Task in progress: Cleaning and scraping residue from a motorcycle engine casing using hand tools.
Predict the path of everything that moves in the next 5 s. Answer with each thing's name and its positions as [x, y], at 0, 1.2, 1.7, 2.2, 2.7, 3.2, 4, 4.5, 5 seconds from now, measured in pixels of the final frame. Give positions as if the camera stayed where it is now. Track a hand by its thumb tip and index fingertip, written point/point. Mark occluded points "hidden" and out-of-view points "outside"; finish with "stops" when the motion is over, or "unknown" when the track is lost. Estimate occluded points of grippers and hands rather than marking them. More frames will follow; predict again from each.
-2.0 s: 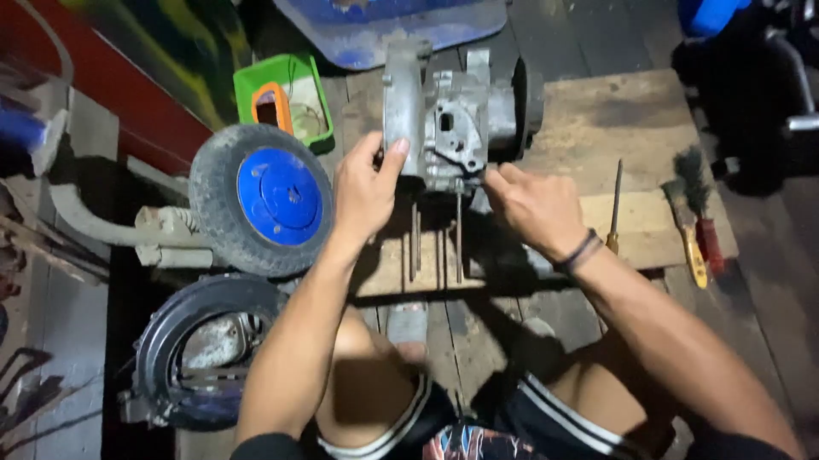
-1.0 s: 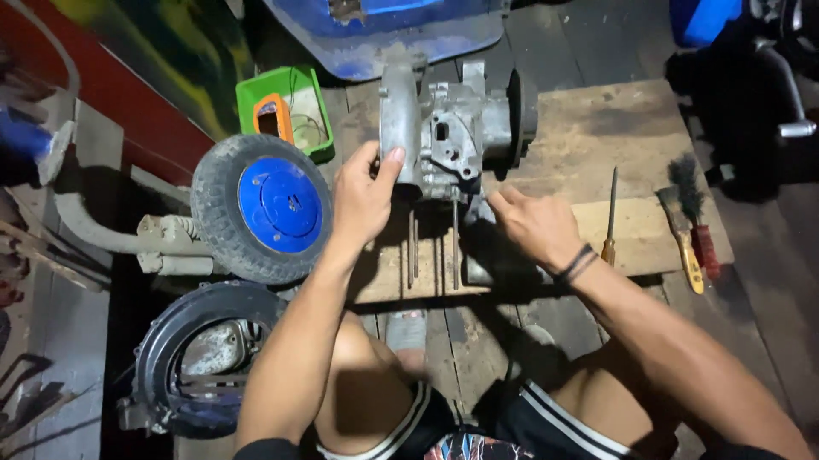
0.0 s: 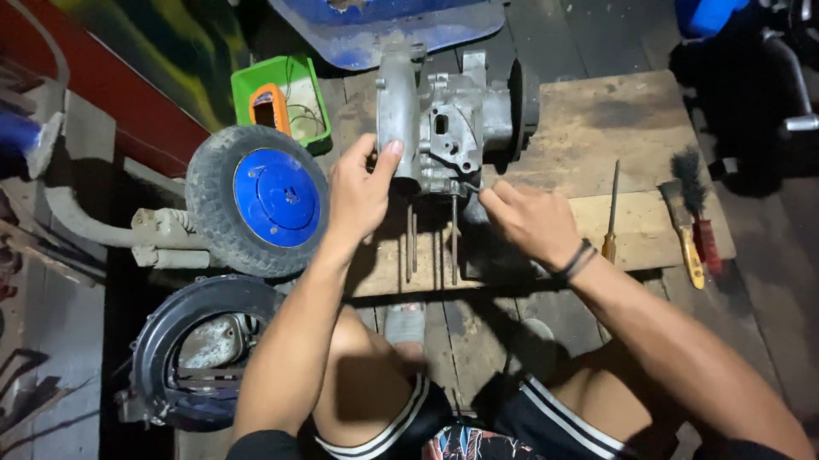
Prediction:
right hand: [495, 199]/[499, 205] [501, 195]/[505, 198] [501, 207]/[504, 198] [505, 198]/[505, 199] [497, 200]/[498, 201] [480, 191]/[486, 194] [476, 202]/[483, 205] [478, 193]/[497, 204] [475, 200]/[490, 208]

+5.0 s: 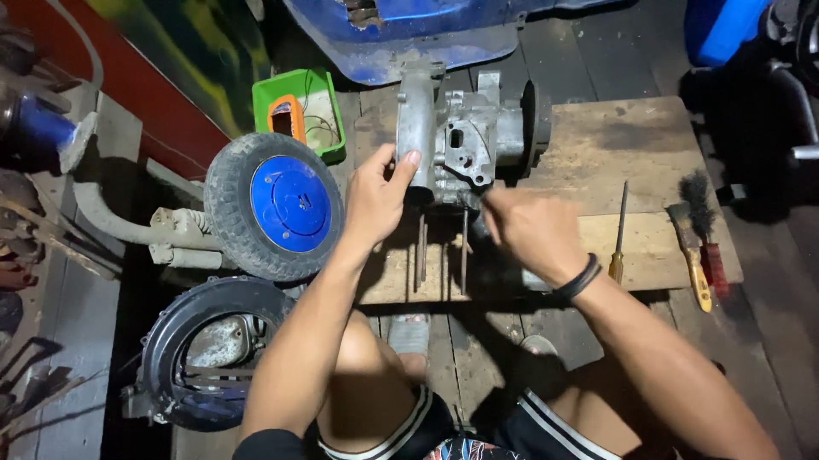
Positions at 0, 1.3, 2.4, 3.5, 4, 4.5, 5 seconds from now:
left hand: [414, 156]/[410, 171] [414, 155]/[409, 171] [413, 157]/[409, 170] [411, 157]/[407, 168] [407, 159]/[398, 178] [405, 163]/[385, 186] [405, 164]/[385, 188]

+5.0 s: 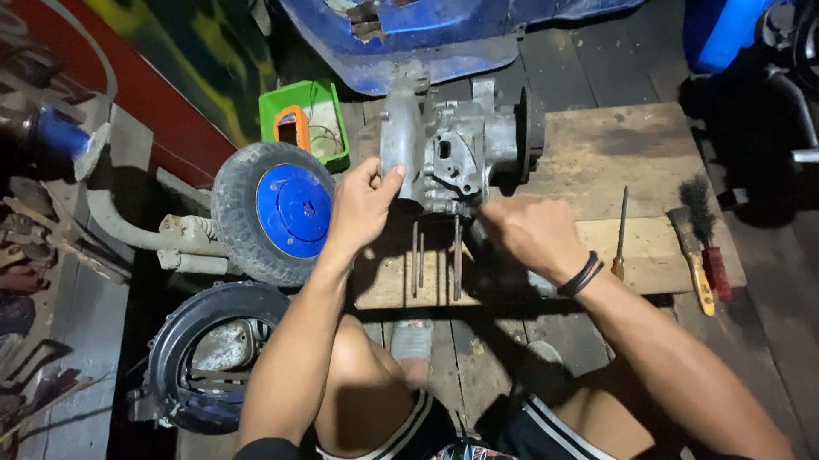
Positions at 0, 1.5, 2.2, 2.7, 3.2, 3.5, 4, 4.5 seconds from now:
grey metal engine casing: [453, 151] [453, 154] [454, 157] [464, 154] [473, 152] [471, 151] stops
small flat metal scraper: [472, 210] [472, 206] [502, 197] [519, 234] [486, 223] [489, 221] [510, 233] [513, 230]
left hand: [402, 172]/[383, 196] [403, 174]/[391, 192] [400, 172]/[378, 147] [402, 170]/[382, 149] [410, 170]/[392, 144] stops
right hand: [498, 221]/[505, 225] [497, 209]/[501, 211] [516, 209]/[519, 206] [517, 238]/[519, 232] [491, 236]/[493, 232] [501, 233]/[503, 230] [508, 235]/[510, 233] [505, 231]/[509, 227]

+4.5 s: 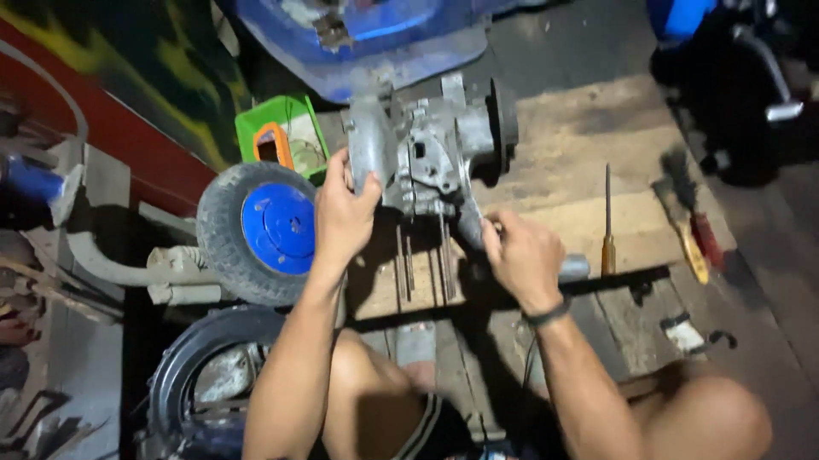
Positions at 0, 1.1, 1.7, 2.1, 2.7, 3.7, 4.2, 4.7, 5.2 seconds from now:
small flat metal scraper: [491, 225] [567, 224] stops
yellow-handled screwdriver: [608, 222] [609, 211] [596, 237] [487, 238] [522, 214] stops
left hand: [375, 178]/[356, 153] [379, 184]/[353, 155] [529, 203]/[521, 173] [417, 189]/[365, 130] [395, 200]/[342, 138] [399, 197]/[346, 133] [401, 196]/[347, 130] [392, 198]/[339, 137] [390, 198]/[334, 134]
right hand: [487, 227]/[491, 222] [606, 213]/[618, 210] [607, 216]/[604, 187] [482, 237]/[473, 220] [479, 219]/[472, 214] stops

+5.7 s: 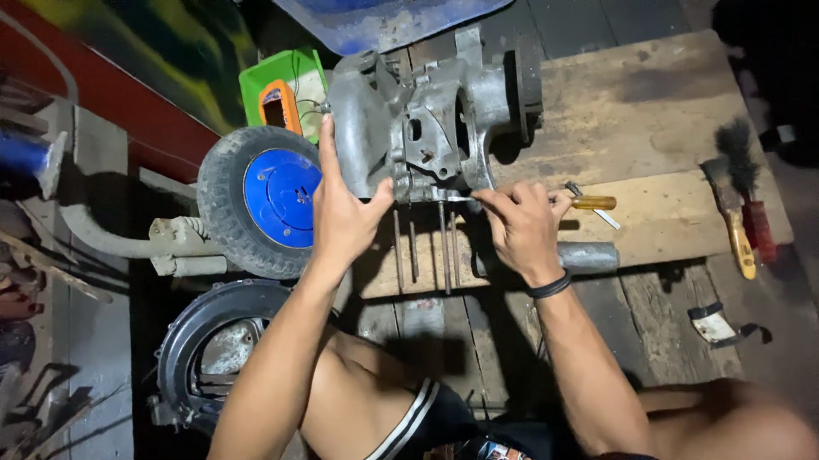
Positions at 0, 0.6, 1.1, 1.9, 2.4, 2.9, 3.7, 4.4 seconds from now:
yellow-handled screwdriver: [534, 201] [516, 204] [521, 204] [527, 209] [532, 216] [535, 210] stops
left hand: [391, 180]/[324, 109] [387, 176]/[320, 105] [390, 179]/[325, 108] [402, 178]/[343, 111] stops

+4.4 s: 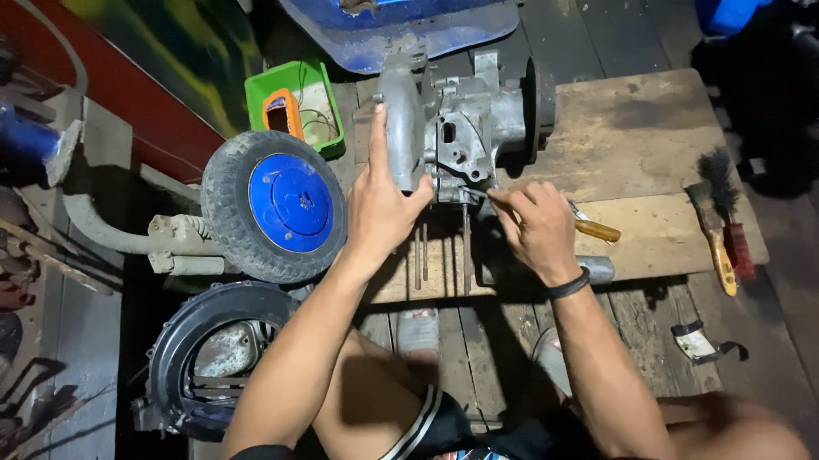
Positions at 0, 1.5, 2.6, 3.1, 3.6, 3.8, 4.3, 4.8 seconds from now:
small flat metal scraper: [578, 212] [578, 212] [570, 211] [468, 196] [466, 197] [498, 208] [502, 205] [500, 215]
yellow-handled screwdriver: [544, 213] [689, 243] [647, 230] stops
left hand: [422, 180]/[377, 109] [583, 210]/[569, 207] [528, 222]/[519, 211] [411, 173]/[368, 122] [413, 173]/[369, 124] [409, 173]/[369, 125] [417, 169]/[375, 117] [418, 172]/[376, 119]
right hand: [495, 203]/[492, 197] [642, 212]/[646, 202] [580, 219]/[586, 214] [485, 210]/[498, 208] [482, 205]/[498, 207] [508, 211]/[524, 216] [516, 218]/[529, 219] [512, 223]/[518, 220]

